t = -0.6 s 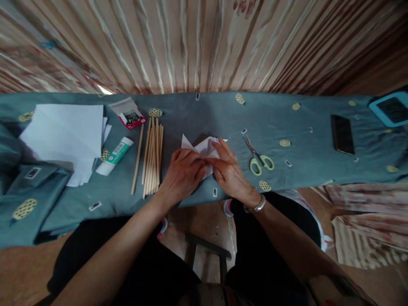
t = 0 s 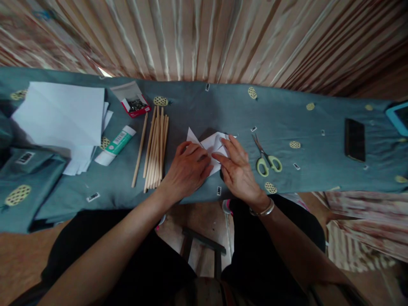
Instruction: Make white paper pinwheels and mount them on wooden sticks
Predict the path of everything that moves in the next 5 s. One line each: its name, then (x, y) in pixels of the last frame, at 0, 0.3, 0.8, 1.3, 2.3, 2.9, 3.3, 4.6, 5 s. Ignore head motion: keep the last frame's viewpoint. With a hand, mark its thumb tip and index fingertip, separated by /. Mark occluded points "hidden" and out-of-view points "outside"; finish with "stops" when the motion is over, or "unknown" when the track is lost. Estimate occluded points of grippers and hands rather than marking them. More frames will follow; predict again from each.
left hand: (213, 165)/(212, 165) (214, 165)/(213, 165) (214, 166)/(213, 165) (195, 150)/(201, 147) (198, 160)/(199, 146) (210, 172)/(214, 161) (212, 172)/(214, 162) (214, 180)/(214, 178) (212, 177)/(217, 164)
right hand: (223, 164)/(209, 157) (221, 164)/(208, 157) (221, 164)/(206, 157) (219, 168)/(207, 158) (217, 169)/(208, 158) (216, 170)/(207, 159) (218, 173)/(208, 156) (221, 172)/(213, 160) (220, 165)/(216, 165)

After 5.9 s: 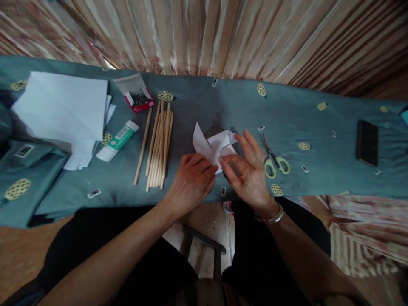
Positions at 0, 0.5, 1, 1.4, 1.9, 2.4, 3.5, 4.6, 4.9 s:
white paper pinwheel: (215, 152) (215, 152) (214, 154) (213, 154) (214, 155) (212, 158) (212, 154) (210, 157) (208, 157)
left hand: (217, 175)/(217, 172) (217, 175)/(217, 172) (208, 163)/(208, 156) (193, 154)/(192, 140) (187, 151)/(200, 150) (198, 153)/(210, 148) (210, 156)/(209, 153) (211, 158)/(207, 151) (210, 158)/(204, 150)
right hand: (225, 162)/(219, 160) (226, 164)/(210, 155) (222, 174)/(213, 156) (219, 169)/(212, 158) (226, 164)/(212, 156) (220, 172)/(208, 160) (207, 198)/(211, 155) (229, 192)/(219, 154) (234, 163)/(235, 141)

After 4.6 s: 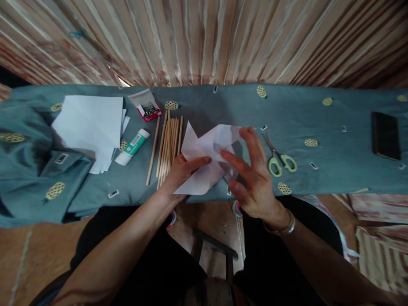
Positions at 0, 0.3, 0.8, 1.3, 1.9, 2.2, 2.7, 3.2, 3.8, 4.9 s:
white paper pinwheel: (212, 156) (211, 157) (219, 166) (216, 163) (215, 163) (215, 163) (216, 165) (215, 164) (188, 141) (55, 91)
left hand: (214, 158)/(211, 151) (213, 158)/(208, 151) (221, 168)/(215, 159) (218, 165)/(214, 157) (219, 165)/(213, 159) (220, 164)/(212, 160) (220, 166)/(214, 159) (218, 165)/(214, 161) (190, 142)/(184, 139) (52, 89)/(54, 90)
right hand: (231, 186)/(219, 152) (235, 161)/(236, 141) (218, 169)/(220, 159) (214, 165)/(216, 156) (212, 165)/(216, 158) (215, 167)/(216, 162) (216, 167)/(215, 160) (215, 171)/(218, 161) (231, 131)/(232, 129) unknown

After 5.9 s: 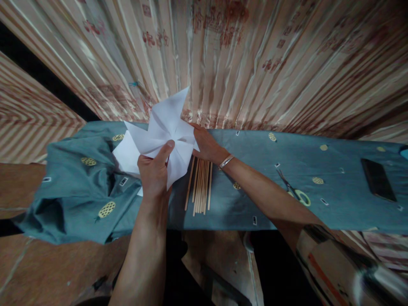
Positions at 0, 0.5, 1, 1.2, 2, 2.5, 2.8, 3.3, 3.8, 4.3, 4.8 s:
white paper pinwheel: (173, 139) (203, 149) (220, 157) (221, 158) (243, 175) (245, 180) stops
small metal thumbtack: hidden hidden (244, 183) (243, 184) (254, 183) (246, 184) stops
left hand: (175, 139)/(171, 139) (207, 149)/(199, 150) (224, 157)/(214, 157) (224, 158)/(215, 157) (245, 176)/(239, 169) (252, 181)/(245, 173) (252, 182)/(246, 175) (253, 182)/(245, 177) (252, 184)/(244, 179) (249, 185)/(242, 176) (250, 185)/(242, 175)
right hand: (185, 146)/(181, 133) (246, 183)/(242, 183) (247, 186)/(243, 186) (244, 186)/(240, 185) (258, 187)/(255, 187) (251, 187)/(247, 187) (250, 186)/(249, 187) stops

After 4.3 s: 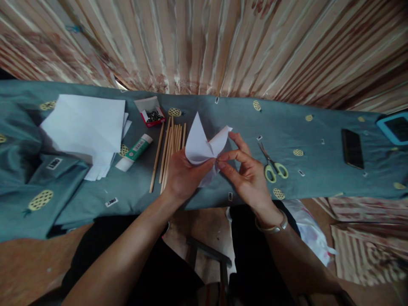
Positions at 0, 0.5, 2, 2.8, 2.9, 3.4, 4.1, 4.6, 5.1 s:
white paper pinwheel: (214, 158) (216, 158) (218, 162) (217, 162) (218, 162) (217, 162) (216, 163) stops
left hand: (218, 160)/(212, 150) (219, 161)/(212, 149) (223, 164)/(215, 159) (220, 164)/(211, 161) (221, 164)/(210, 161) (216, 166)/(209, 162) (219, 165)/(211, 160) (218, 167)/(211, 164) (221, 169)/(214, 167)
right hand: (218, 163)/(219, 163) (218, 163)/(220, 162) (219, 165)/(224, 148) (219, 164)/(226, 140) (219, 165)/(226, 140) (218, 165)/(225, 143) (218, 165)/(225, 144) (218, 166)/(223, 147) (219, 167)/(223, 151)

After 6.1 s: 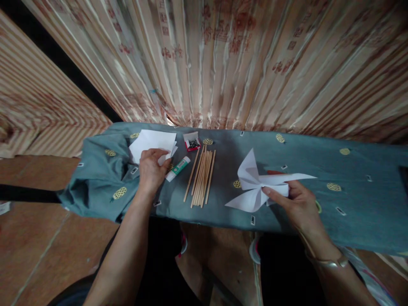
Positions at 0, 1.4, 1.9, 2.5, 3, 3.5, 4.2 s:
white paper pinwheel: (260, 186) (262, 188) (263, 190) (263, 201) (269, 200) (271, 198) (279, 198)
wooden stick: (210, 178) (210, 178) (213, 176) (246, 179) (254, 185) (262, 186) (269, 186)
left hand: (169, 158)/(169, 153) (213, 172)/(213, 167) (214, 170)/(214, 171) (241, 183)/(237, 184) (251, 193)/(245, 188) (252, 194)/(247, 188) (255, 192)/(249, 188)
right hand: (264, 187)/(267, 175) (265, 189)/(269, 174) (266, 190)/(270, 176) (273, 201)/(275, 179) (277, 204)/(289, 178) (283, 203)/(292, 179) (290, 205)/(303, 180)

